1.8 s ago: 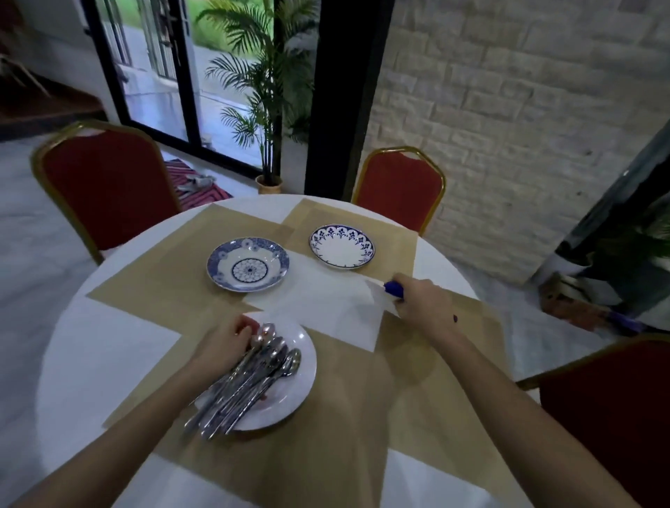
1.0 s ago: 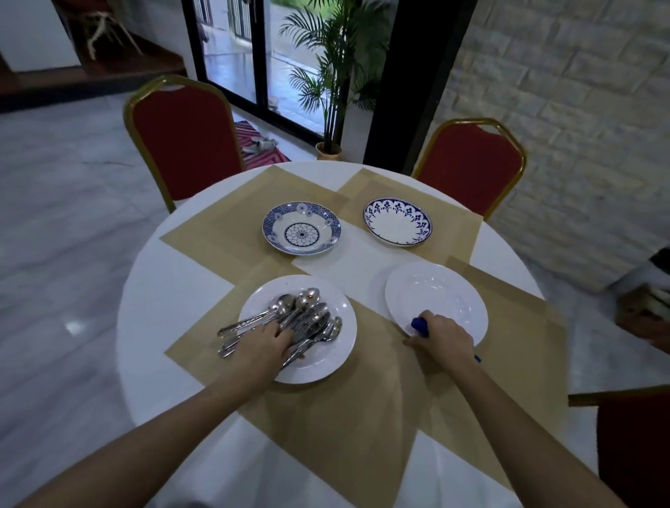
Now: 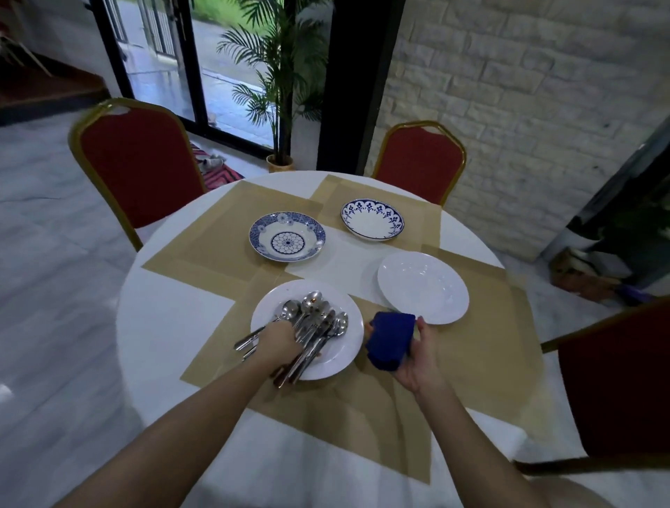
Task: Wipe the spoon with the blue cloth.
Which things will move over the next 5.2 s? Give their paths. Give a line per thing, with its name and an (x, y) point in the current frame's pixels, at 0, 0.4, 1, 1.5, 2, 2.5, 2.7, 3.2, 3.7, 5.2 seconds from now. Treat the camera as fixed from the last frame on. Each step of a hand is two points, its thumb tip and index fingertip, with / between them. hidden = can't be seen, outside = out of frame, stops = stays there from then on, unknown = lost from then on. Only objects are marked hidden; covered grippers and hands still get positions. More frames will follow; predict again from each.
blue cloth: (390, 339) (389, 333) (374, 322) (370, 319) (370, 317) (353, 319) (350, 299) (347, 258) (368, 245) (370, 270)
metal spoon: (307, 309) (309, 308) (309, 307) (302, 308) (304, 309) (305, 303) (318, 288) (325, 271) (344, 270) (354, 292)
bunch of metal cutlery: (308, 339) (310, 341) (322, 335) (311, 327) (295, 329) (283, 320) stops
left hand: (305, 344)/(292, 348) (302, 336)/(298, 339) (304, 329)/(294, 338) (291, 316)/(286, 325) (301, 320)/(296, 325) (298, 313)/(294, 314) (306, 294)/(305, 301) (317, 276)/(320, 292) (331, 277)/(333, 294) (341, 284)/(348, 292)
right hand: (412, 314)/(380, 314) (398, 312)/(382, 313) (384, 296)/(353, 307) (379, 295)/(354, 306) (377, 293)/(354, 310) (349, 294)/(344, 303) (348, 288)/(354, 280) (344, 265)/(349, 249) (367, 251)/(374, 239) (364, 262)/(369, 263)

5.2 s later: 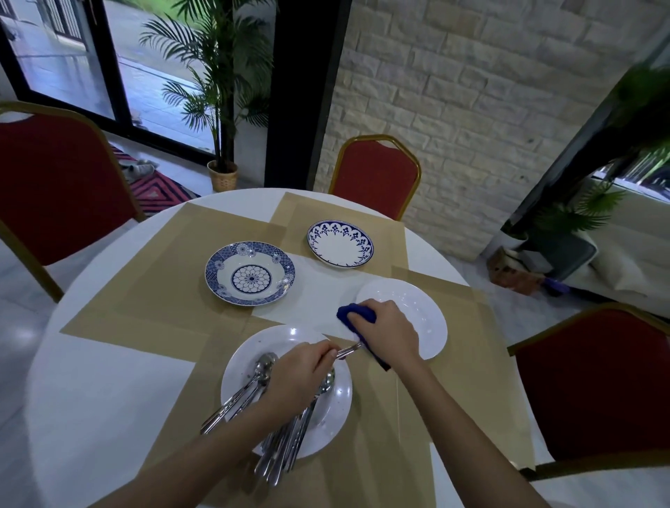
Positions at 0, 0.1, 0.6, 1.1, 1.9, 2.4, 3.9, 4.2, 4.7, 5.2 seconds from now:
blue cloth: (358, 318) (378, 323) (382, 314) (359, 323) (377, 346) (356, 353) (344, 363) (348, 366) (338, 331) (351, 336)
metal spoon: (347, 351) (354, 343) (359, 350) (332, 345) (300, 307) (241, 305) (258, 282) stops
metal spoon: (246, 384) (246, 384) (246, 384) (246, 384) (246, 384) (246, 384) (248, 388) (238, 364) (319, 365) (332, 366)
left hand: (332, 343)/(339, 349) (332, 341)/(340, 348) (353, 353)/(350, 381) (333, 343)/(334, 369) (304, 304)/(303, 311) (245, 314)/(244, 316) (235, 390)/(234, 382) (226, 359)/(223, 366) (304, 355)/(305, 376) (317, 361)/(314, 381)
right hand: (353, 312)/(355, 310) (371, 303)/(370, 309) (375, 298)/(379, 291) (354, 329)/(359, 312) (385, 322)/(381, 323) (357, 332)/(350, 340) (355, 336)/(327, 342) (359, 337)/(333, 350) (333, 317)/(338, 315) (338, 315)/(344, 332)

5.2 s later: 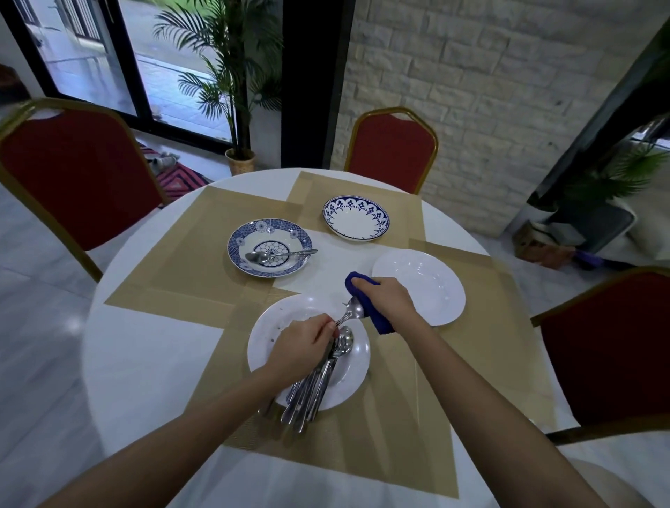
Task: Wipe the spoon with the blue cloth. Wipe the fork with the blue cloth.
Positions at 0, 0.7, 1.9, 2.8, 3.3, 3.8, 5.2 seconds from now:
blue cloth: (366, 300) (342, 295) (322, 320) (351, 288) (377, 311) (379, 327) (390, 319)
metal spoon: (345, 315) (322, 310) (279, 291) (323, 303) (298, 285) (266, 263) (268, 265)
bunch of metal cutlery: (308, 388) (308, 388) (308, 388) (308, 388) (308, 388) (308, 388) (295, 360)
left hand: (334, 321)/(332, 339) (320, 314)/(325, 333) (289, 297)/(300, 295) (311, 315)/(330, 309) (294, 290)/(304, 292) (275, 269)/(278, 267) (338, 375)/(329, 356)
right hand: (353, 279)/(360, 297) (333, 298)/(338, 284) (308, 313)/(312, 301) (336, 279)/(342, 270) (366, 292)/(370, 301) (369, 307)/(371, 309) (382, 300)/(370, 305)

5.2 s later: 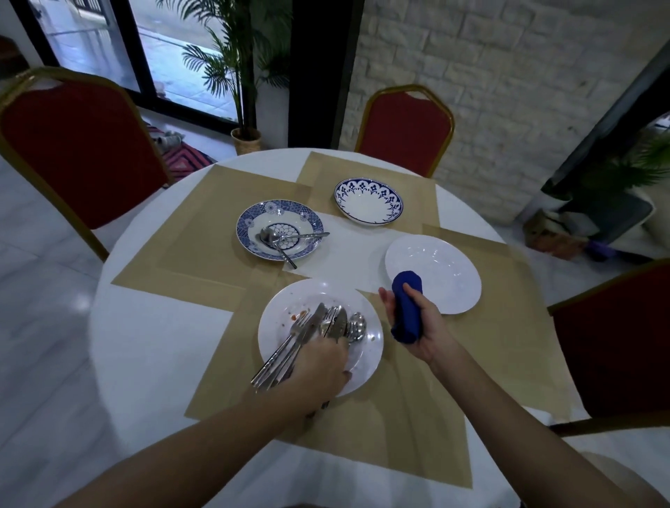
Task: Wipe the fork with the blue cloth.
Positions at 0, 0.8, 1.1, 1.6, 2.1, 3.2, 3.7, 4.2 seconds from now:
blue cloth: (406, 307) (392, 311) (390, 317) (378, 290) (381, 271) (344, 271) (352, 280) (347, 283)
metal spoon: (353, 335) (328, 329) (316, 328) (345, 306) (350, 290) (306, 298) (291, 301) (289, 301)
bunch of metal cutlery: (305, 346) (309, 360) stops
left hand: (351, 362)/(341, 342) (322, 331)/(316, 340) (308, 321)/(303, 332) (330, 309)/(334, 327) (331, 297)/(331, 319) (322, 305)/(298, 327) (315, 307)/(307, 330) (315, 305)/(308, 325)
right hand: (398, 287)/(385, 292) (390, 286)/(381, 290) (387, 292)/(380, 299) (368, 282)/(375, 280) (370, 265)/(377, 265) (335, 268)/(346, 261) (346, 274)/(358, 268) (338, 279)/(349, 270)

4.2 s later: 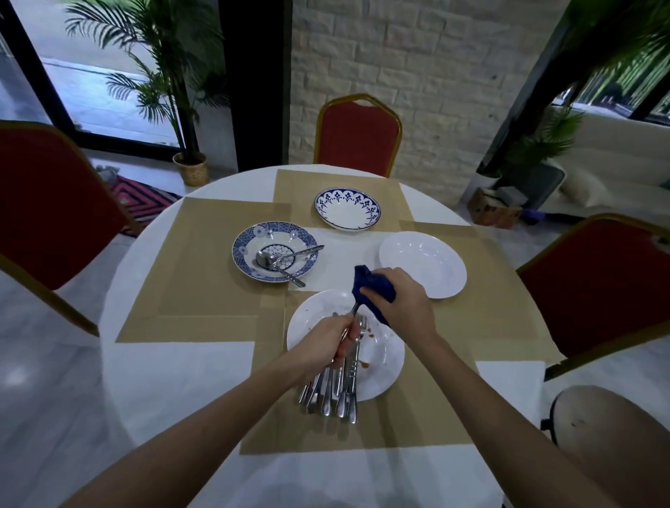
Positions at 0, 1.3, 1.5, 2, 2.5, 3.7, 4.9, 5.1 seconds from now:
blue cloth: (372, 290) (365, 296) (368, 291) (372, 300) (370, 316) (399, 311) (389, 335) (386, 335)
metal spoon: (351, 317) (308, 286) (316, 290) (312, 283) (319, 284) (269, 264) (291, 277) (291, 277)
left hand: (350, 316)/(352, 336) (314, 283)/(319, 286) (321, 288)/(322, 291) (313, 278)/(319, 283) (335, 287)/(340, 288) (284, 282)/(285, 282) (294, 332)/(306, 327) (306, 334)/(313, 333)
right hand: (363, 288)/(369, 277) (353, 283)/(365, 278) (360, 282)/(372, 278) (359, 283)/(371, 280) (352, 294)/(364, 292) (409, 293)/(384, 291) (398, 313)/(368, 323) (393, 313)/(366, 325)

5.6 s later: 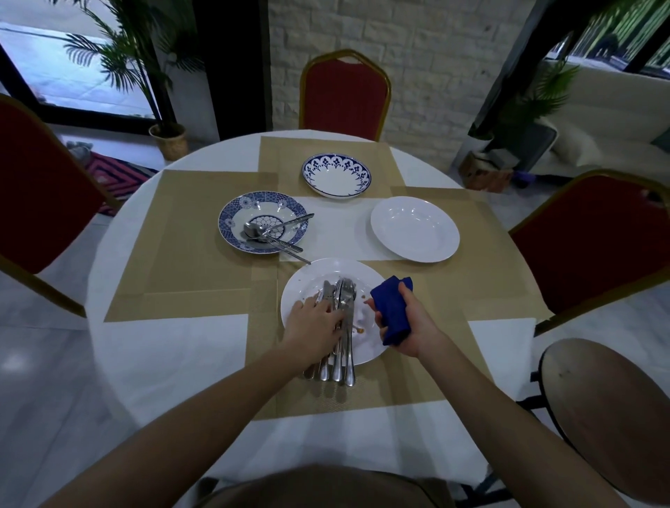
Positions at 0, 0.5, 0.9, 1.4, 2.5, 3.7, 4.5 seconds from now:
blue cloth: (392, 309) (393, 313) (391, 313) (397, 307) (404, 307) (399, 263) (387, 254)
metal spoon: hidden hidden (342, 302) (343, 301) (352, 306) (361, 281) (364, 283)
bunch of metal cutlery: (337, 330) (336, 328) (317, 320) (320, 319) (314, 318) (314, 343) (314, 343)
left hand: (344, 322)/(341, 309) (326, 326)/(345, 309) (354, 335)/(346, 315) (344, 332)/(341, 324) (362, 328)/(345, 329) (345, 290)/(355, 303) (354, 282)/(360, 301)
right hand: (395, 286)/(369, 302) (395, 290)/(373, 306) (393, 290)/(371, 305) (401, 284)/(377, 299) (407, 284)/(384, 296) (388, 261)/(400, 256) (380, 263)/(394, 260)

